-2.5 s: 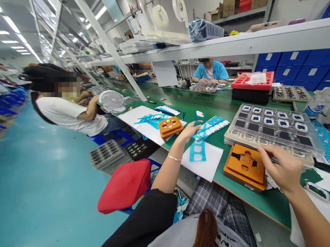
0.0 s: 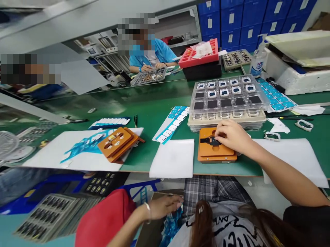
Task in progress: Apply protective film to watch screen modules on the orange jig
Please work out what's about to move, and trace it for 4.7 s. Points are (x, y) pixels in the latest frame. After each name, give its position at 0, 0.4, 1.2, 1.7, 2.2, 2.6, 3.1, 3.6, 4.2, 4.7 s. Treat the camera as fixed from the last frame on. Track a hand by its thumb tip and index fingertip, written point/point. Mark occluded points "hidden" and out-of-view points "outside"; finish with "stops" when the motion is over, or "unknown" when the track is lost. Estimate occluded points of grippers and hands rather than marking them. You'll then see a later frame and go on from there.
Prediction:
white-framed watch screen module: (212, 94) (213, 94) (213, 128) (214, 135) (215, 140) (216, 141) (216, 141) hidden hidden (221, 137)
left hand: (183, 209)/(183, 207) (209, 95)/(209, 94) (208, 126)/(208, 130) (202, 126)/(204, 132) (205, 129)/(205, 132) (205, 129)/(205, 132) (204, 128)/(204, 132) (158, 114)/(175, 118) (154, 111)/(174, 114) (180, 121)/(190, 124)
right hand: (216, 136)/(216, 140) (212, 134)/(212, 138) (213, 131)/(209, 126) (215, 136)/(210, 133) (216, 142)/(213, 139) (217, 144)/(214, 139) (217, 148)/(214, 138) (196, 151)/(184, 137) (200, 150)/(182, 141) (219, 142)/(216, 136)

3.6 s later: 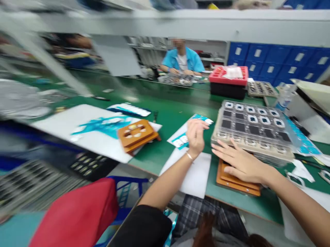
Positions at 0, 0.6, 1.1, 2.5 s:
left hand: (200, 126)/(207, 132) (194, 121)/(205, 127) (217, 139)/(222, 143) (240, 188)/(247, 158)
right hand: (220, 171)/(209, 152) (220, 170)/(207, 155) (241, 168)/(239, 161) (239, 163)/(242, 168)

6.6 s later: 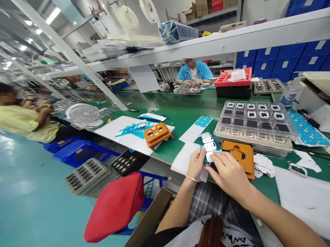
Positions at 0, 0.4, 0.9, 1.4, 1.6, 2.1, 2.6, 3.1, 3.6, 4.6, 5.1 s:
blue strip of white film pieces: (209, 145) (205, 144) (205, 143) (199, 137) stops
white-framed watch screen module: (252, 115) (252, 115) (252, 115) (252, 115) (252, 115) (251, 113) (242, 151) (241, 151) (233, 149) hidden hidden
white-backed film piece: (211, 156) (215, 159) (239, 152) (235, 155) (236, 155) (238, 156) hidden hidden hidden hidden hidden
left hand: (206, 146)/(209, 154) (209, 151)/(206, 160) (201, 150)/(205, 154) (191, 145)/(187, 150) (211, 153)/(213, 153) (233, 162)/(239, 161) (230, 164)/(237, 161) (229, 158)/(230, 154) (227, 147)/(227, 147) (212, 126)/(214, 131) (221, 126)/(221, 132)
right hand: (208, 164)/(209, 157) (209, 164)/(212, 153) (236, 150)/(233, 144) (234, 152)/(233, 154) (238, 141)/(237, 143) (248, 119)/(250, 117) (239, 147)/(232, 150) (240, 157)/(240, 152) (232, 157)/(234, 151) (214, 168)/(209, 142) (223, 163)/(213, 145)

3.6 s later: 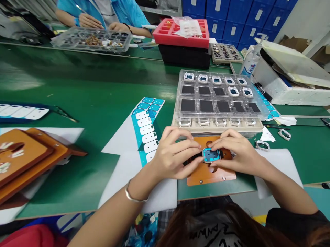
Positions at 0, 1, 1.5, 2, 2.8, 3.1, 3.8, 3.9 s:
white-framed watch screen module: (211, 155) hidden hidden hidden (197, 177) (198, 181) (192, 170) (193, 167)
white-backed film piece: hidden hidden hidden hidden (204, 169) (206, 174) (238, 149) (238, 152)
left hand: (203, 155)/(202, 153) (168, 124)/(176, 133) (184, 117)/(186, 126) (208, 151)/(207, 139) (215, 184)/(209, 162) (215, 187)/(218, 165) (200, 181)/(198, 148) (197, 175)/(199, 147)
right hand: (210, 164)/(211, 154) (187, 191)/(169, 150) (197, 168)/(178, 152) unknown

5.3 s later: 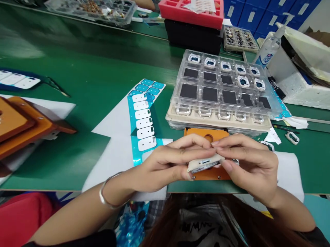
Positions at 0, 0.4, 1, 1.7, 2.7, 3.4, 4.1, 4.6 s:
white-framed watch screen module: (206, 163) (200, 164) (213, 165) (205, 170) (205, 172) (207, 174) stops
right hand: (217, 162)/(214, 152) (203, 169)/(210, 164) (196, 174)/(217, 163) (216, 175)/(209, 164) (210, 180)/(217, 158) (209, 183)/(218, 162) (209, 178)/(207, 168) (210, 181)/(206, 167)

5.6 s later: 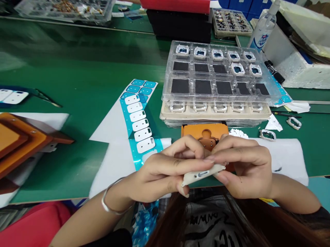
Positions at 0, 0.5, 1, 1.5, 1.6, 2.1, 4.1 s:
left hand: (189, 197)/(221, 169) (188, 196)/(219, 169) (189, 193)/(222, 170) (192, 192)/(224, 170) (192, 191)/(224, 169) (197, 185)/(228, 167) (60, 85)/(51, 76)
right hand: (210, 176)/(202, 166) (210, 174)/(204, 169) (206, 175)/(206, 172) (205, 177)/(205, 170) (204, 177)/(206, 169) (202, 177)/(211, 167) unknown

